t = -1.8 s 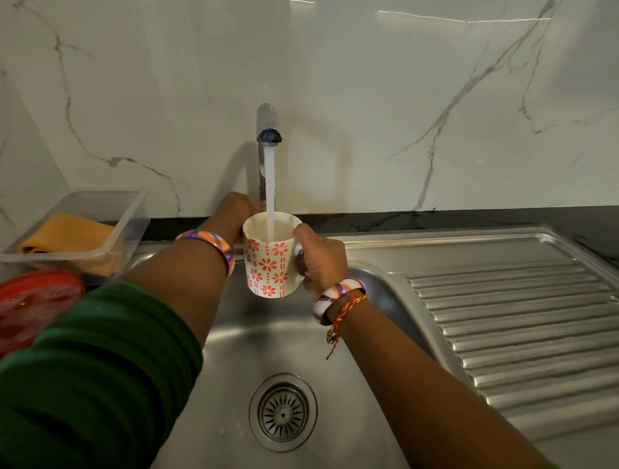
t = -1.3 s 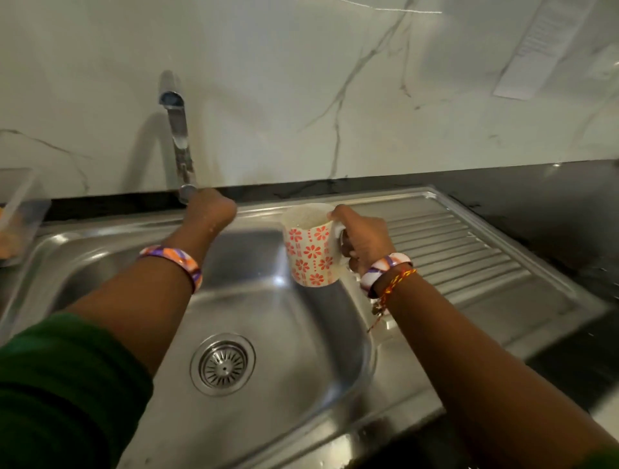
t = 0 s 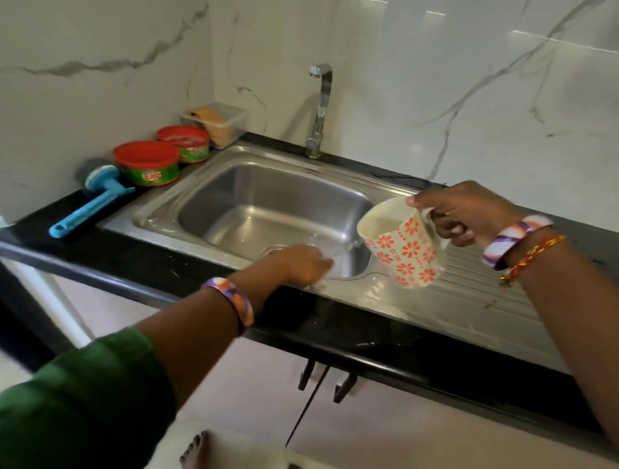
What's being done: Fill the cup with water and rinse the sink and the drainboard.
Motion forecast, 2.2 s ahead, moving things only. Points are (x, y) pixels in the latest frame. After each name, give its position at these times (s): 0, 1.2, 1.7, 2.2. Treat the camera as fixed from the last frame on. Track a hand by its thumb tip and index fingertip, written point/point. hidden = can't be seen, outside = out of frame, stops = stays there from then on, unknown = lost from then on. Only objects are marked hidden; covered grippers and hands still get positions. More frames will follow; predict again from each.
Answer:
white mug with red flowers: (401, 245) (348, 219) (276, 225) (215, 172)
left hand: (330, 265)/(317, 268) (304, 268)/(295, 280) (247, 256)/(243, 254) (200, 226)/(195, 201)
right hand: (406, 201)/(427, 212) (336, 188)/(353, 187) (248, 193)/(256, 185) (202, 129)/(203, 125)

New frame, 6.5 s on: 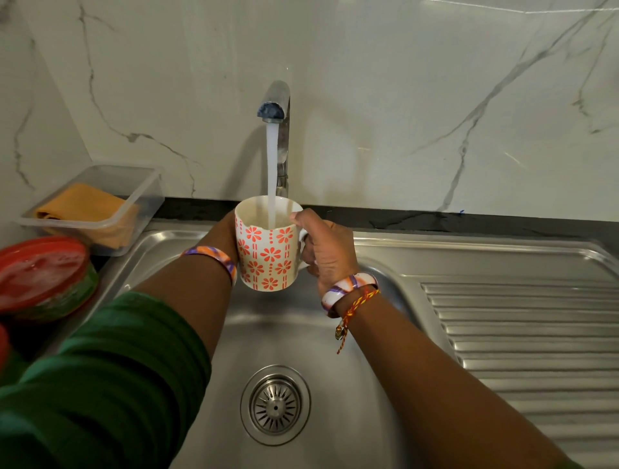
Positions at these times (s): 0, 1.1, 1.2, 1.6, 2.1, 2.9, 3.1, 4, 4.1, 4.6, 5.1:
white mug with red flowers: (268, 244) (284, 260) (293, 264) (286, 280) (179, 334) (134, 349) (165, 295) (282, 258) (313, 268) (412, 330) (294, 327)
right hand: (294, 212)/(297, 236) (311, 226)/(316, 247) (321, 228)/(331, 249) (322, 232)/(328, 261) (212, 267)/(218, 306) (131, 285)/(142, 302) (178, 255)/(181, 268) (293, 222)/(298, 234) (320, 228)/(326, 243) (395, 267)/(416, 290) (267, 274)/(286, 290)

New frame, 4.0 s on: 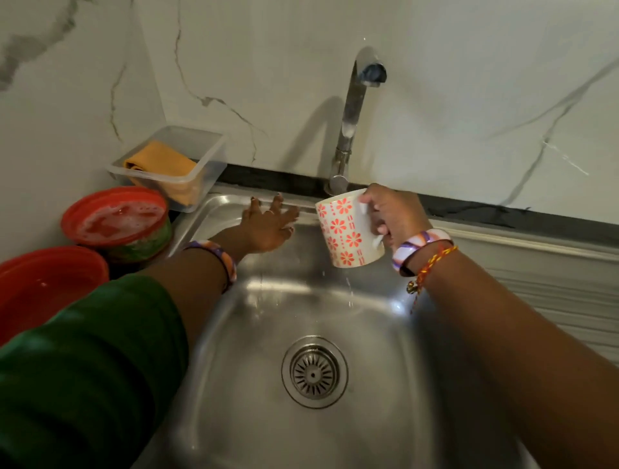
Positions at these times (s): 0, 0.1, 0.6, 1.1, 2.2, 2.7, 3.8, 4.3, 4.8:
white mug with red flowers: (349, 229) (380, 243) (483, 315) (367, 295) (540, 409) (484, 305) outside (405, 380) (184, 359)
left hand: (297, 229)/(300, 206) (328, 239)/(334, 222) (430, 308)/(439, 323) (297, 268)/(293, 284) (421, 397)/(430, 424) (405, 332)/(413, 362) (452, 426)/(437, 412) (423, 407)/(414, 362) (209, 399)/(163, 290)
right hand: (364, 195)/(370, 207) (391, 204)/(399, 219) (471, 251)/(495, 275) (346, 239)/(365, 257) (472, 346)/(517, 360) (480, 312)/(464, 256) (604, 372)/outside (467, 345)/(472, 393) (234, 320)/(229, 366)

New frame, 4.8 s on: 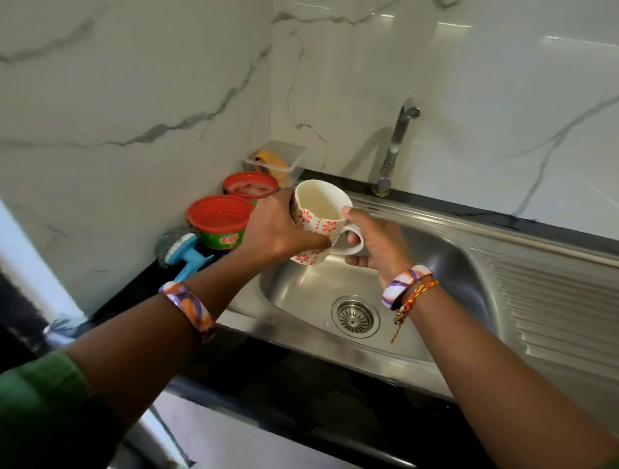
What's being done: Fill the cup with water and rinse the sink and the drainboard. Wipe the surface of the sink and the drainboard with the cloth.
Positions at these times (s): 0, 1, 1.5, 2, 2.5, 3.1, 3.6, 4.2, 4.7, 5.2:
white mug with red flowers: (318, 221) (343, 202) (332, 167) (324, 161) stops
folded orange cloth: (274, 163) (274, 163) (274, 163) (274, 163) (260, 151) (301, 163) (350, 222) (310, 207) (303, 209) (314, 172)
left hand: (327, 240)/(307, 197) (342, 214)/(332, 179) (291, 184)/(290, 169) (287, 179)/(282, 174) (263, 172)/(260, 173) (293, 144)/(294, 151) (338, 229)/(343, 222) (284, 238)/(280, 208) (281, 227)/(281, 225) (279, 224)/(282, 227)
right hand: (343, 204)/(339, 224) (361, 199)/(360, 201) (344, 155)/(344, 163) (337, 147)/(344, 156) (258, 157)/(269, 149) (314, 171)/(310, 160) (345, 214)/(341, 215) (319, 209)/(313, 198) (318, 213)/(301, 200) (313, 183)/(312, 175)

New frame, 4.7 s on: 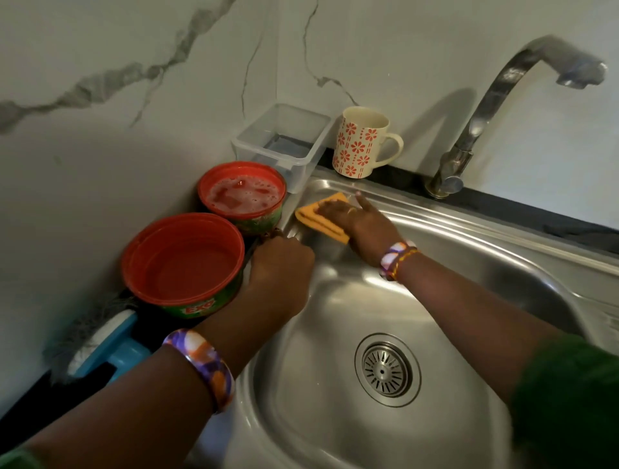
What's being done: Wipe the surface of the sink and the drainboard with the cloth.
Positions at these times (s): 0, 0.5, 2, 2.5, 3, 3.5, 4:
folded orange cloth: (324, 216) (343, 160) hidden hidden (370, 204) (337, 192) (327, 198)
right hand: (346, 226)/(322, 204) (341, 181)/(340, 165) unknown

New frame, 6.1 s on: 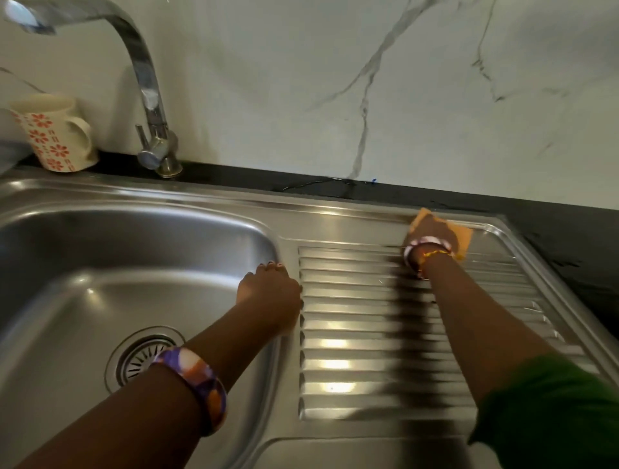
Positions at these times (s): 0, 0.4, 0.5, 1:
folded orange cloth: hidden (334, 215) (365, 217) (490, 232)

